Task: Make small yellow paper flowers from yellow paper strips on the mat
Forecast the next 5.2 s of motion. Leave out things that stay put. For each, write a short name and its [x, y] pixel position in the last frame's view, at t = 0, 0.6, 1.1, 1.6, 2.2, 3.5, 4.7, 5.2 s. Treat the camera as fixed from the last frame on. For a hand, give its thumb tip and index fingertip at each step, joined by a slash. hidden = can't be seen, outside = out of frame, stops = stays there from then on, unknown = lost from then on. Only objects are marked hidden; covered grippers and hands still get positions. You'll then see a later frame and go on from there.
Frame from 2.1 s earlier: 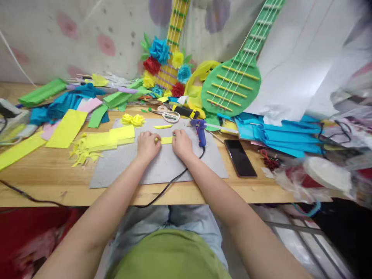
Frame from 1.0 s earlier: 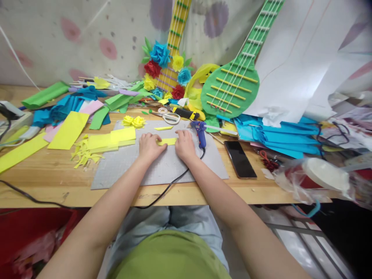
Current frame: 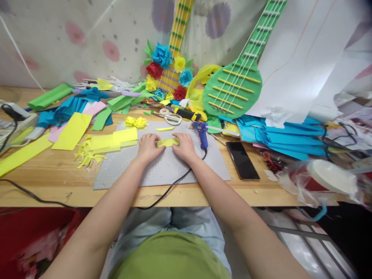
left hand: [164, 146]/[160, 142] [163, 150]/[166, 141] [164, 148]/[166, 147] [164, 147]/[163, 139] [163, 148]/[164, 148] [166, 147]/[166, 146] [158, 147]/[163, 142] [163, 146]/[164, 147]
right hand: [174, 144]/[173, 135] [178, 142]/[171, 143] [173, 146]/[169, 146] [174, 146]/[169, 146] [169, 146]/[171, 147] [172, 146]/[172, 143] [179, 143]/[173, 136] [173, 144]/[169, 140]

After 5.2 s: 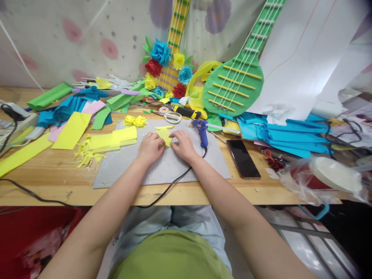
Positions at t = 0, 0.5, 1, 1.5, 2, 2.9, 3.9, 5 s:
left hand: [163, 145]/[164, 145] [164, 143]/[163, 145] [164, 143]/[161, 143] [164, 143]/[162, 142] [166, 144]/[164, 143] [158, 144]/[163, 142] [159, 143]/[160, 135] [162, 141]/[164, 135]

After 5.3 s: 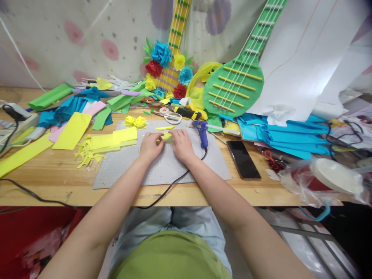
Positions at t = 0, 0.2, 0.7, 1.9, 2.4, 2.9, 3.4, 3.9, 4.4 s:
left hand: [163, 141]/[165, 136] [166, 144]/[169, 138] [161, 146]/[164, 146] [165, 145]/[166, 144] [163, 145]/[166, 144] [162, 144]/[166, 144] [158, 144]/[164, 141] [159, 143]/[163, 139] [161, 143]/[162, 144]
right hand: [176, 141]/[168, 133] [175, 140]/[167, 134] [170, 146]/[170, 146] [171, 144]/[171, 143] [178, 144]/[174, 139] [170, 145]/[172, 137] [177, 145]/[173, 137] [177, 145]/[171, 140] [172, 145]/[167, 141]

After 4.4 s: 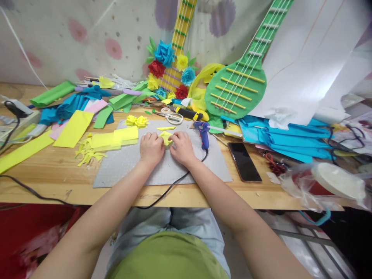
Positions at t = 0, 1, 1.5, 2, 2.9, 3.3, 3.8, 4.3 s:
left hand: [162, 144]/[162, 144] [163, 147]/[166, 139] [162, 147]/[163, 137] [164, 144]/[162, 136] [164, 145]/[165, 145] [163, 145]/[164, 144] [159, 145]/[164, 145] [153, 141]/[156, 138]

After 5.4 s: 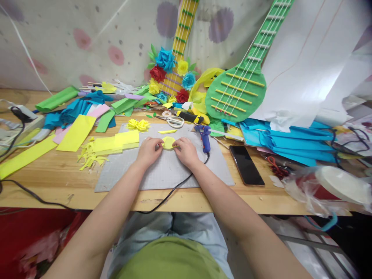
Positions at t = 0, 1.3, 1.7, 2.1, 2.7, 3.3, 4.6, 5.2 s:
left hand: [161, 147]/[164, 144] [163, 146]/[161, 138] [162, 146]/[162, 139] [163, 147]/[165, 148] [166, 147]/[165, 147] [159, 146]/[163, 138] [168, 149]/[170, 145] [162, 149]/[164, 145]

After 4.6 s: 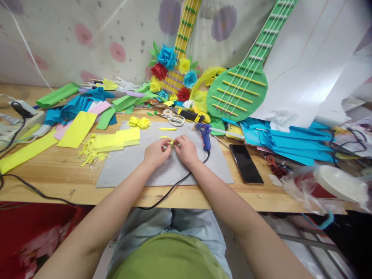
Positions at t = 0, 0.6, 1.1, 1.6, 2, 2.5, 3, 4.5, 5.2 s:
left hand: [169, 147]/[171, 142] [162, 147]/[165, 142] [165, 145]/[162, 139] [163, 145]/[162, 139] [163, 146]/[163, 143] stops

